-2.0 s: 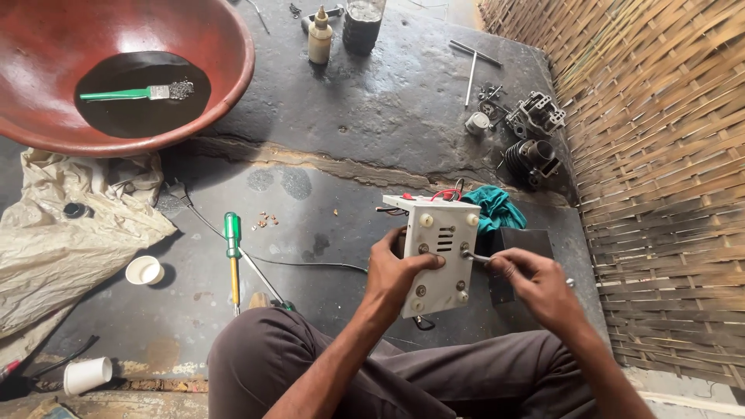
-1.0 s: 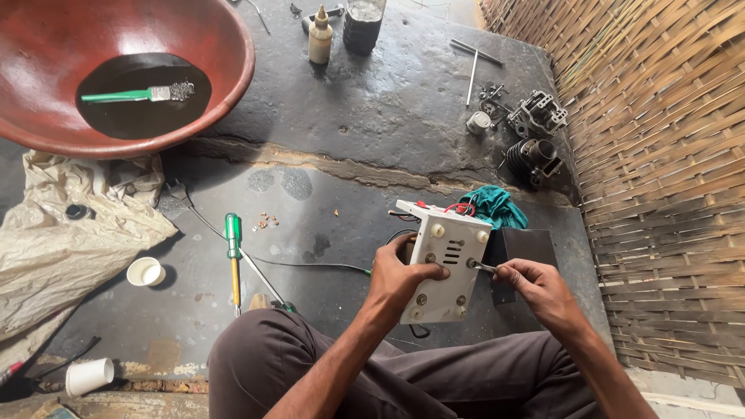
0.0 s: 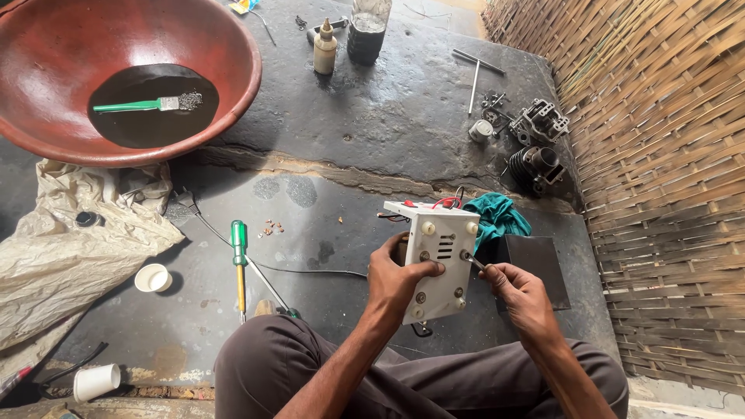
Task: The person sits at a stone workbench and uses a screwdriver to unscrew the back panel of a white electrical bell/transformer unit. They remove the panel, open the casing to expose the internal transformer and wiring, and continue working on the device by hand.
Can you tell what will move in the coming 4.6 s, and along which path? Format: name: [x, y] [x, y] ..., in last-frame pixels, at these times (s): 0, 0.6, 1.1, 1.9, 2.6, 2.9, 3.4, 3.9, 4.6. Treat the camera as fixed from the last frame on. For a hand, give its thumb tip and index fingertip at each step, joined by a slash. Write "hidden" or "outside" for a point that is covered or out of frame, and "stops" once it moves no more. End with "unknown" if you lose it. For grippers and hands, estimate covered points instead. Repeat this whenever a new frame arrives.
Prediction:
metal ring wrench: [484, 270] [481, 274] [495, 266] [500, 256] [497, 264] [496, 265] [498, 288] [490, 294] [492, 303]
right hand: [489, 270]/[478, 279] [485, 273]/[472, 282] [499, 266]/[494, 271] [503, 257]/[497, 258] [503, 263]/[495, 260] [499, 264]/[494, 259] [502, 287]/[495, 285] [495, 292]/[492, 287] [490, 303]/[484, 306]

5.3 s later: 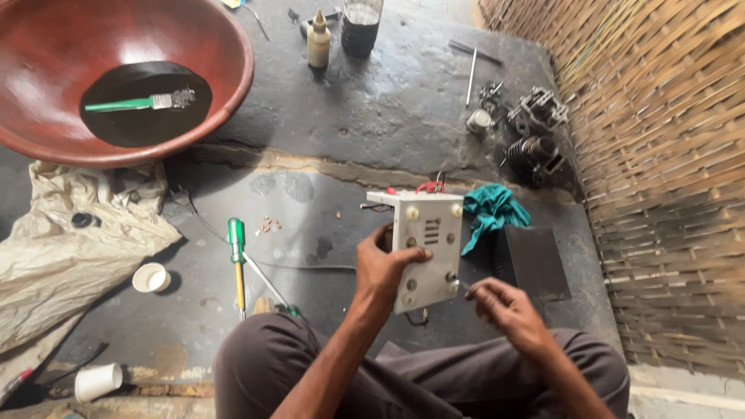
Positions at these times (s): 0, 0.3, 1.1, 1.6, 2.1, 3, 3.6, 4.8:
metal ring wrench: [475, 296] [462, 298] [419, 317] [450, 280] [452, 285] [452, 289] [424, 322] [433, 319]
right hand: [479, 290]/[471, 295] [467, 294]/[457, 296] [423, 318]/[410, 328] [453, 279]/[453, 280] [455, 286]/[453, 284] [459, 292]/[454, 289] [428, 327]/[419, 329] [446, 322]/[432, 338]

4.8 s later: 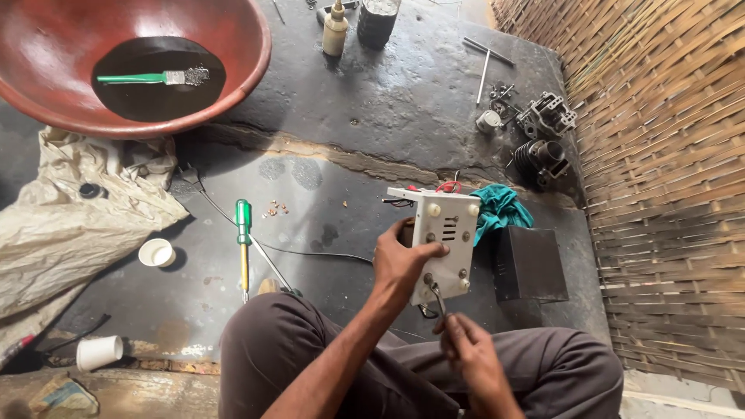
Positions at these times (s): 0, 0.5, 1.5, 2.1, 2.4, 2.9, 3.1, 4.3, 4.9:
metal ring wrench: [443, 314] [462, 299] [438, 320] [455, 306] [453, 309] [443, 310] stops
right hand: [456, 318]/[441, 333] [467, 299]/[462, 316] [444, 327]/[426, 336] [465, 307]/[456, 329] [463, 308]/[452, 327] [454, 311]/[441, 329] [453, 308]/[442, 331] [455, 305]/[437, 315] [454, 306]/[439, 320]

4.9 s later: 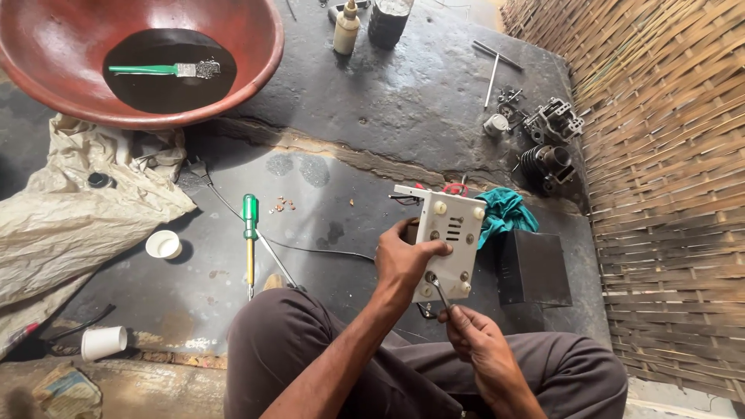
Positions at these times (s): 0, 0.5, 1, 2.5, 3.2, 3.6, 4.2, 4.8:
white transformer unit: [446, 244] [446, 242] [446, 242] [449, 247] [449, 248] [449, 248] [450, 245] [456, 256]
metal ring wrench: [447, 306] [449, 304] [450, 299] [448, 308] [455, 302] [454, 303] [461, 303] [511, 265]
left hand: [444, 247]/[425, 223] [441, 243]/[427, 224] [442, 244]/[426, 223] [446, 249]/[428, 226] [447, 252]/[431, 227] [446, 253]/[432, 227] [447, 250]/[429, 223] [452, 261]/[441, 234]
right hand: [456, 308]/[440, 321] [462, 306]/[444, 315] [459, 304]/[448, 318] [454, 313]/[438, 324] [463, 304]/[448, 312] [464, 301]/[447, 309] [466, 308]/[451, 319] [522, 266]/[514, 274]

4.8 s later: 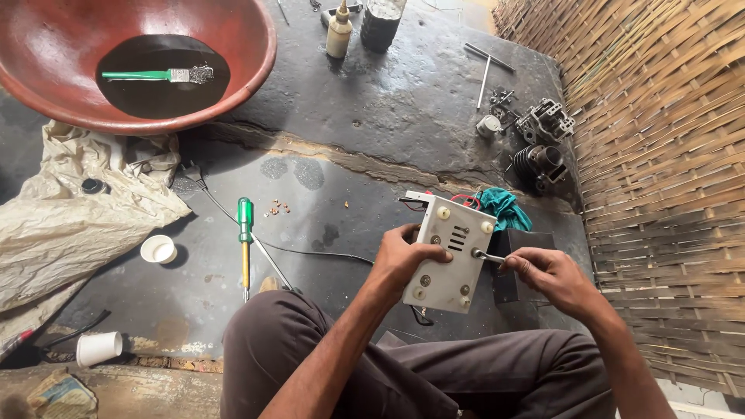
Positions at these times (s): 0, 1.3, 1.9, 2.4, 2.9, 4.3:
white transformer unit: [448, 253] [448, 258] [448, 259] [452, 256] [453, 268] [453, 267]
metal ring wrench: [503, 261] [479, 274] [458, 264] [455, 271] [476, 262] [467, 270]
left hand: [443, 258]/[433, 231] [447, 264]/[433, 239] [446, 265]/[430, 239] [449, 265]/[432, 234] [452, 276]/[439, 246] [453, 274]/[441, 246]
right hand: [513, 262]/[506, 270] [493, 272]/[483, 287] [470, 268]/[461, 275] [471, 277]/[458, 286] [489, 263]/[481, 264] [478, 277]/[477, 280]

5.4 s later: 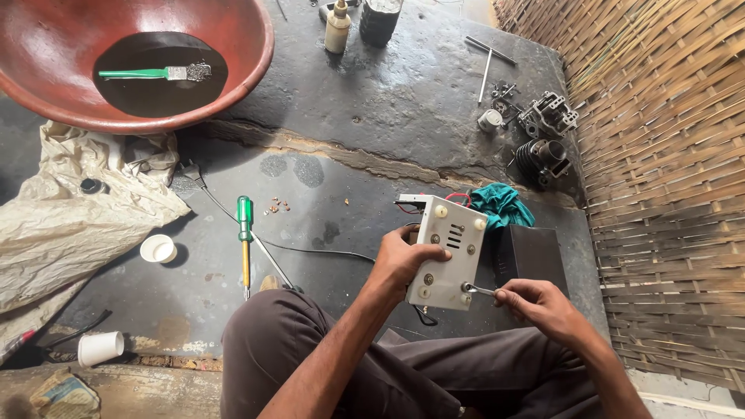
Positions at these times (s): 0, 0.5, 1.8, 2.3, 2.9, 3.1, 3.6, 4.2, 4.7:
white transformer unit: [446, 251] [444, 249] [413, 241] [420, 248] [432, 246] [439, 250] [448, 250] [466, 257] [445, 247]
metal ring wrench: [495, 293] [486, 294] [468, 296] [468, 296] [468, 296] [468, 296] hidden hidden hidden
left hand: [444, 255]/[435, 233] [442, 253]/[429, 227] [414, 240]/[403, 229] [414, 216]/[416, 225] [450, 254]/[413, 224] [457, 261]/[426, 217] [423, 200]/[385, 198] [435, 218]/[441, 226] [404, 214]/[419, 219]
right hand: [504, 293]/[499, 305] [494, 294]/[488, 305] [462, 293]/[454, 285] [430, 276]/[428, 243] [465, 274]/[429, 259] [464, 273]/[436, 255] [492, 256]/[443, 244] [503, 257]/[467, 248] [473, 256]/[452, 247]

